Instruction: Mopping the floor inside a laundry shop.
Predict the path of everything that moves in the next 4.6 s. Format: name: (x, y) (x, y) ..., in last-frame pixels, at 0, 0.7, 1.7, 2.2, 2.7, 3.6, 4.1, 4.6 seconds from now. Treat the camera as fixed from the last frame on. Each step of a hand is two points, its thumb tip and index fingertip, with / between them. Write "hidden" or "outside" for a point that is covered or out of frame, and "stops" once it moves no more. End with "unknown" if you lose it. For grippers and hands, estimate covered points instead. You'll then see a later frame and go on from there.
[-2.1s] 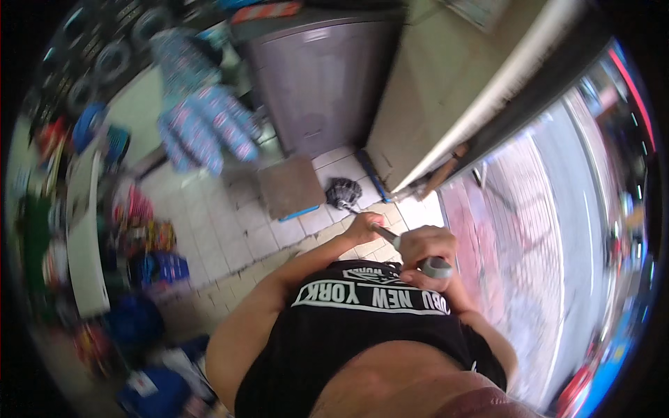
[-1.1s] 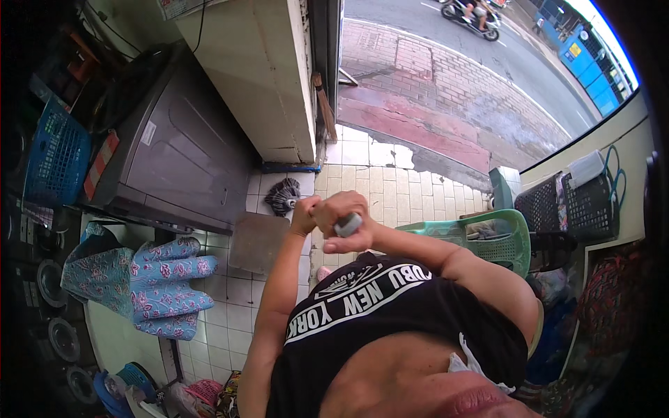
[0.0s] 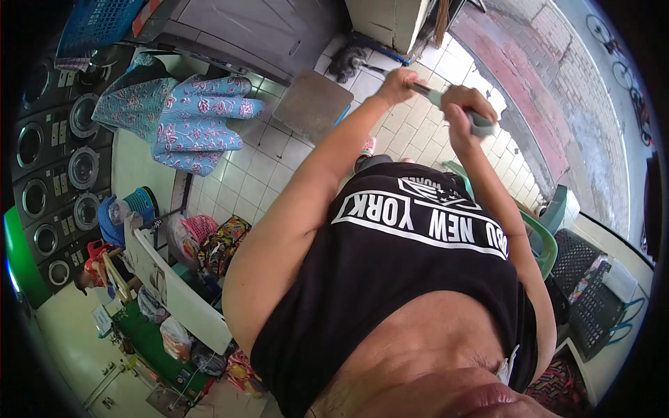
string mop with metal handle: (416, 87) (353, 51) (369, 54) (348, 64) (324, 38) (362, 47) (466, 66) outside
left hand: (426, 88)/(413, 88) (394, 69)/(379, 73) (395, 56)/(379, 62) (407, 96)/(394, 91) (403, 79)/(378, 77) (397, 91)/(399, 78) (448, 98)/(441, 88) (485, 11)/(475, 9)
right hand: (448, 107)/(454, 111) (386, 96)/(392, 93) (401, 58)/(403, 66) (429, 90)/(430, 97) (407, 221)/(445, 189) (447, 94)/(441, 97) (607, 113)/(599, 102) (608, 100)/(606, 96)

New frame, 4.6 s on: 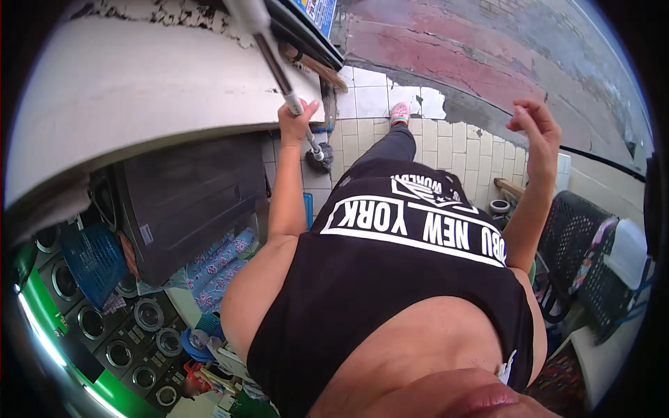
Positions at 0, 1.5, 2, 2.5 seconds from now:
string mop with metal handle: (294, 104) outside outside outside
left hand: (319, 101)/(309, 110) outside outside outside

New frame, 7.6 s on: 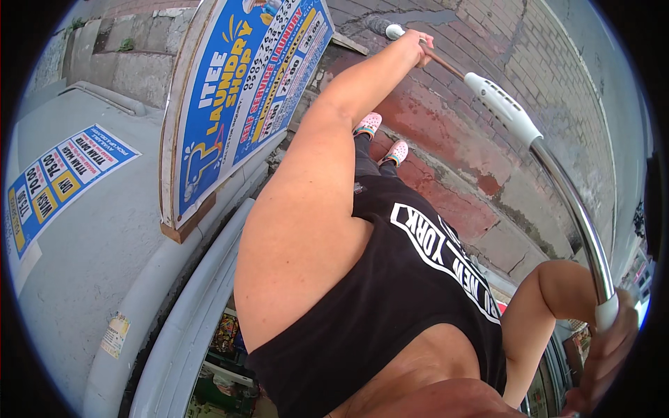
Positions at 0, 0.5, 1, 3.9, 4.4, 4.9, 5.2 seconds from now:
string mop with metal handle: (500, 107) (525, 101) (529, 102) (516, 138) (512, 132) (440, 291) (420, 314)
left hand: (429, 35)/(422, 37) (424, 19)/(423, 26) (428, 18)/(427, 24) (370, 152)/(381, 154) (362, 196)/(369, 191) (374, 248)/(390, 233) (411, 254)/(395, 264)

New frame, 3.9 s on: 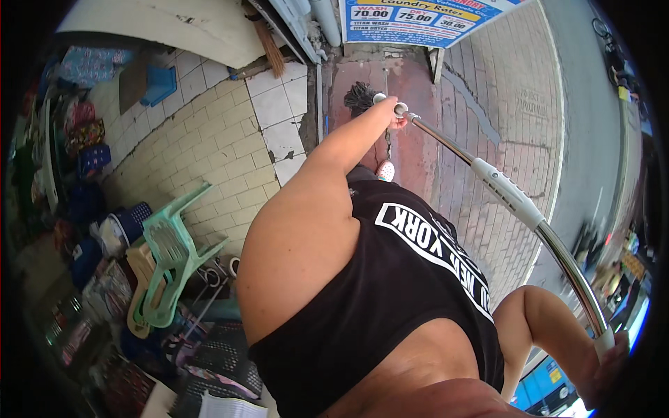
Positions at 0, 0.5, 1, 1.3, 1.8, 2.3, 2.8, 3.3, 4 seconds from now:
string mop with metal handle: (502, 190) (507, 179) (432, 178) (389, 185) (279, 134) (295, 172) (270, 219) (195, 207) (90, 200)
left hand: (397, 96)/(402, 105) (353, 112)/(362, 115) (304, 164)/(326, 172) (346, 189)/(320, 185) (288, 110)/(283, 111) (299, 181)/(292, 183) (280, 184)/(280, 191) (272, 127)/(238, 134) (270, 242)/(284, 239)

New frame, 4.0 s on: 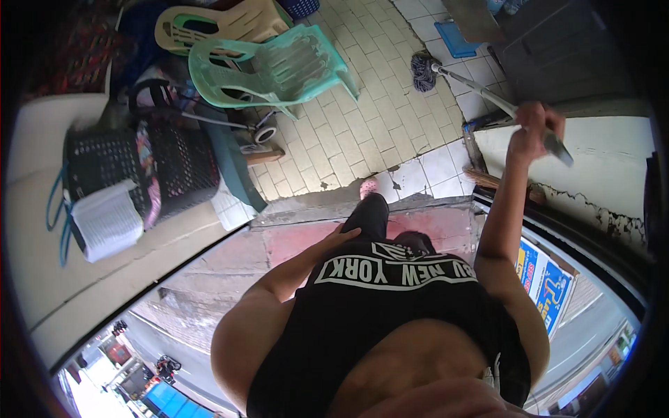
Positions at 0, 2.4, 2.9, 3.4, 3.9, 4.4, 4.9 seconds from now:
string mop with metal handle: (476, 88) (520, 10) (497, 39) (503, 27) (548, 45) (534, 41) (482, 30)
left hand: (359, 231)/(347, 225) (459, 80)/(493, 77) (484, 90)/(479, 80) (456, 70)/(478, 66) (365, 19)/(360, 24) (352, 40)/(376, 37) (360, 44)/(385, 41)
right hand: (539, 105)/(541, 116) (550, 46)/(547, 56) (474, 18)/(474, 28) (450, 27)/(458, 28) (530, 54)/(527, 57) (503, 40)/(500, 45) (451, 48)/(450, 54)

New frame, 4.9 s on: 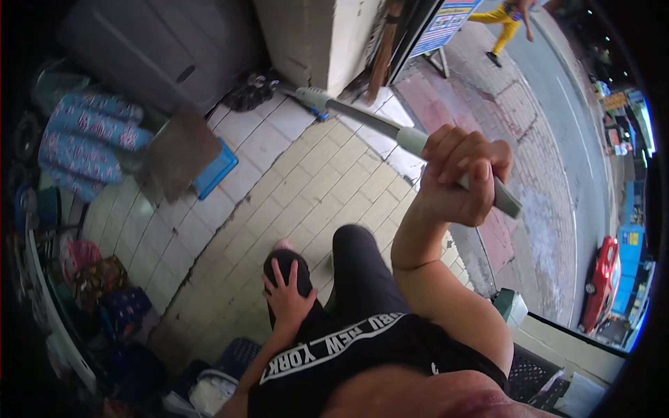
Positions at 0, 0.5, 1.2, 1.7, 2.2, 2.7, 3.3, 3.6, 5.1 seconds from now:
string mop with metal handle: (314, 99) (335, 296) (346, 291) (311, 290) (290, 299) (265, 263) (237, 329) (220, 284) (331, 369)
left hand: (314, 293)/(294, 264) (322, 298)/(303, 278) (337, 296)/(336, 283) (341, 291)/(342, 281) (343, 287)/(344, 275) (342, 287)/(343, 278) (344, 281)/(344, 275) (345, 279)/(346, 272) (323, 241)/(345, 241)
right hand: (488, 171)/(475, 169) (484, 356)/(479, 346) (395, 312)/(399, 314) (413, 333)/(414, 323) (393, 344)/(397, 330) (379, 314)/(383, 311) (357, 408)/(372, 395) (305, 323)/(317, 328) outside

